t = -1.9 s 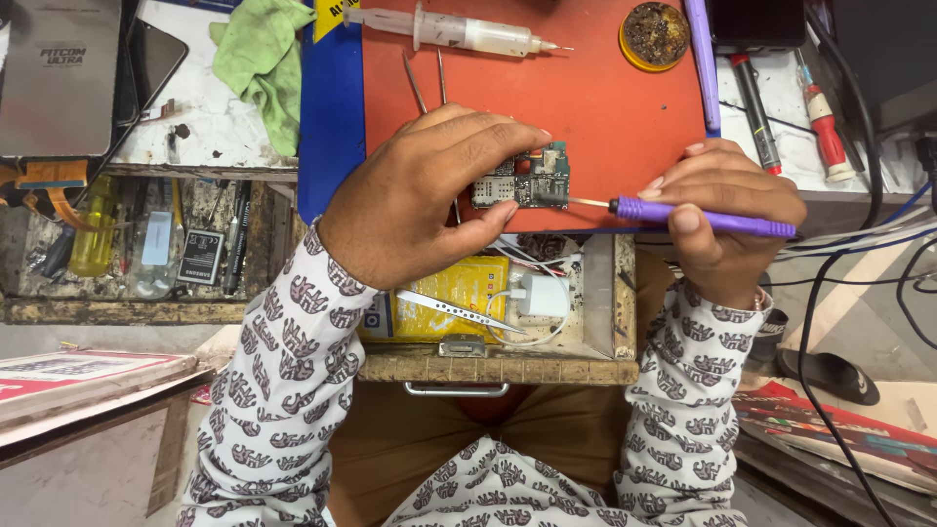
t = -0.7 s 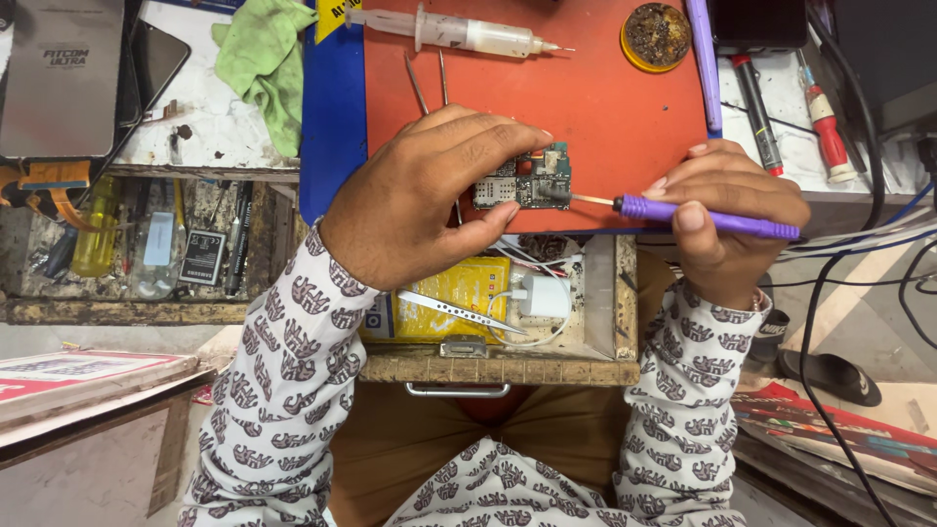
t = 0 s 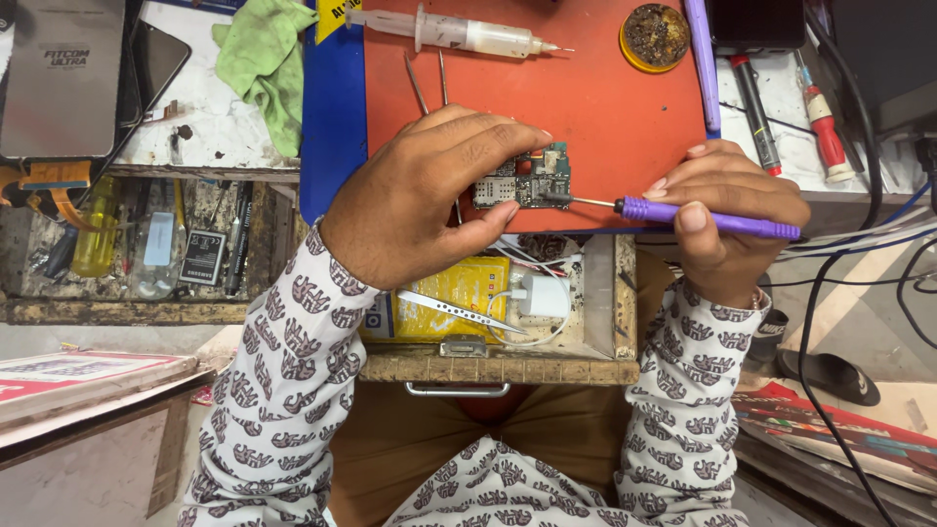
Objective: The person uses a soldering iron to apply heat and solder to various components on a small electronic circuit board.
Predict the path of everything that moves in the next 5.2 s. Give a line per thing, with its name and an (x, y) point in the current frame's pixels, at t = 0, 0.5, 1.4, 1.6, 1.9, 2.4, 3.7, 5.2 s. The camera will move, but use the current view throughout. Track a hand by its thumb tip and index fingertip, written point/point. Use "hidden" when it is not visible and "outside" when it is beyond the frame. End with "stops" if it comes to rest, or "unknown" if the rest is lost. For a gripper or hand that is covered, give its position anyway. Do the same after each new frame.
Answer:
purple-handled metal-tipped tool: (663, 212) (665, 207) (668, 207) (669, 207) (668, 207) (670, 192) (568, 288) (565, 282)
small green circuit board: (524, 181) (524, 181) (523, 183) (524, 183) (523, 183) (495, 186) (525, 192) (524, 189)
left hand: (510, 209)/(543, 135) (510, 207)/(543, 134) (508, 210)/(540, 138) (511, 210)/(541, 136) (507, 209)/(540, 135) (496, 219)/(523, 138) (496, 248)/(542, 106) (495, 239)/(546, 106)
right hand: (682, 202)/(663, 192) (684, 199)/(666, 192) (691, 196)/(671, 189) (691, 197)/(671, 190) (691, 197)/(673, 194) (699, 197)/(683, 170) (572, 340)/(566, 304) (566, 330)/(559, 293)

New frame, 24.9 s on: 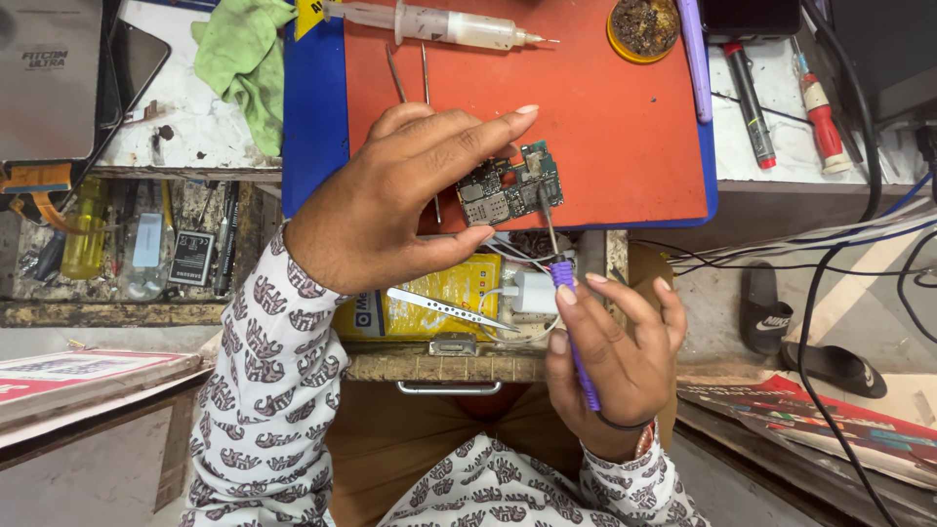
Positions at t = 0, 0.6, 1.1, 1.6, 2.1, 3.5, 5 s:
purple-handled metal-tipped tool: (562, 275) (560, 278) (561, 281) (558, 285) (563, 288) (564, 293) (724, 192)
right hand: (559, 327)/(558, 292) (559, 332)/(557, 295) (563, 334)/(559, 298) (561, 338)/(556, 303) (565, 339)/(563, 303) (568, 343)/(564, 304) (743, 198)/(730, 172)

